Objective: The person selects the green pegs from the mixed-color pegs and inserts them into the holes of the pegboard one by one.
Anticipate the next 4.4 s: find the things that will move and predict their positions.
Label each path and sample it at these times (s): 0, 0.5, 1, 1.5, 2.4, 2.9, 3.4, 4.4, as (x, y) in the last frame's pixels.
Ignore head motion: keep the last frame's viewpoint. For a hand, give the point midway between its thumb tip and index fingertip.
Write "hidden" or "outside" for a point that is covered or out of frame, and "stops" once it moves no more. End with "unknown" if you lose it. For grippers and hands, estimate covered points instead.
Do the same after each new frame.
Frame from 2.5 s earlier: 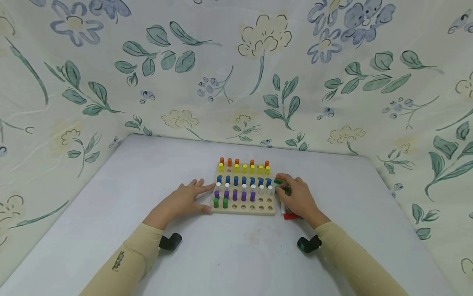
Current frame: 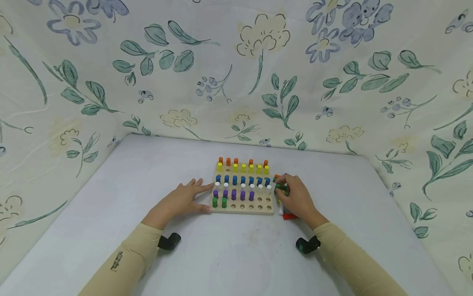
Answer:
green peg: (280, 187) (277, 187) (274, 189) (270, 190) (265, 193) (261, 194) (257, 196) (246, 197)
right hand: (264, 186) (262, 187) (259, 188) (256, 191) (250, 193) (246, 194) (242, 196) (231, 199)

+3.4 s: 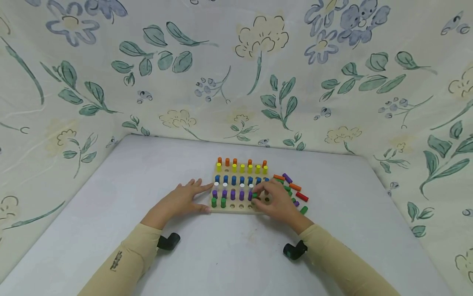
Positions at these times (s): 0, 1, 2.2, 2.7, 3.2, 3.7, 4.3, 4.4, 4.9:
green peg: (256, 196) (245, 198) (234, 200) (232, 202) stops
right hand: (241, 196) (230, 199) (221, 200) (220, 201) (221, 199) (226, 200) (231, 200) (232, 199) (238, 200)

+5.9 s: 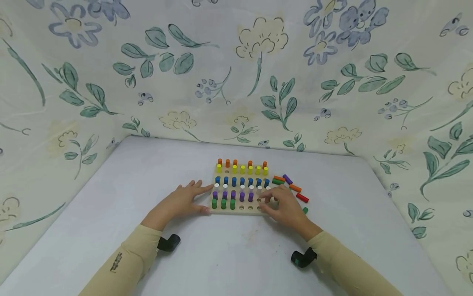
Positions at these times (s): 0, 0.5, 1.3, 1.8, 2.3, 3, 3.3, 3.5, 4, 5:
right hand: (247, 201) (254, 201) (263, 201) (268, 201) (272, 200) (275, 199) stops

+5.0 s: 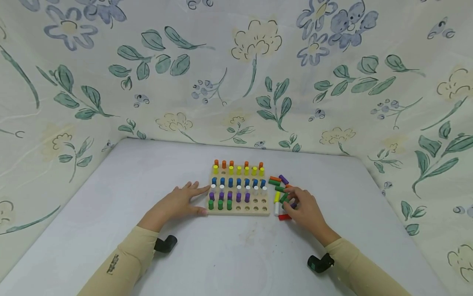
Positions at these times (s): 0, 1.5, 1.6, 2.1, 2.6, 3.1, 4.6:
green peg: (291, 201) (284, 199) (284, 199) (277, 200) (270, 200) (263, 200) (242, 202)
right hand: (271, 196) (267, 199) (266, 200) (260, 200) (253, 201) (246, 200) (226, 202)

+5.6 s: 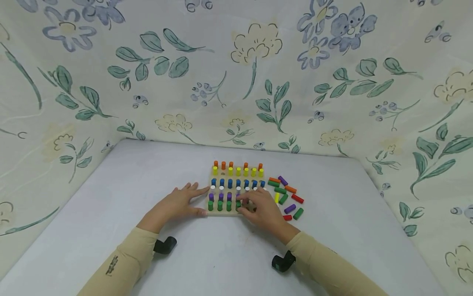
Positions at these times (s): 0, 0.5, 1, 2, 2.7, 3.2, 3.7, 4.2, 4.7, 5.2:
right hand: (225, 203) (232, 202) (238, 200) (255, 200) (268, 197) (270, 196) (269, 194) (271, 193) (273, 192) (270, 199)

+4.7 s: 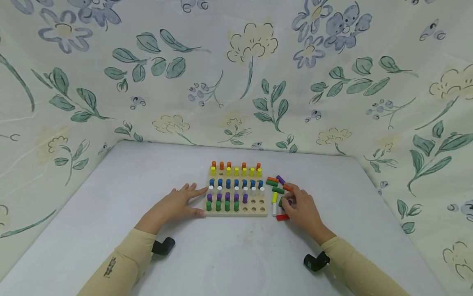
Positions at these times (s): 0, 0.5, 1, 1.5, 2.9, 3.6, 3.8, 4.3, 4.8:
green peg: (286, 198) (284, 198) (283, 199) (282, 197) (260, 200) (250, 203) (249, 203) (246, 206) (245, 206)
right hand: (271, 192) (268, 199) (268, 199) (265, 197) (245, 200) (237, 203) stops

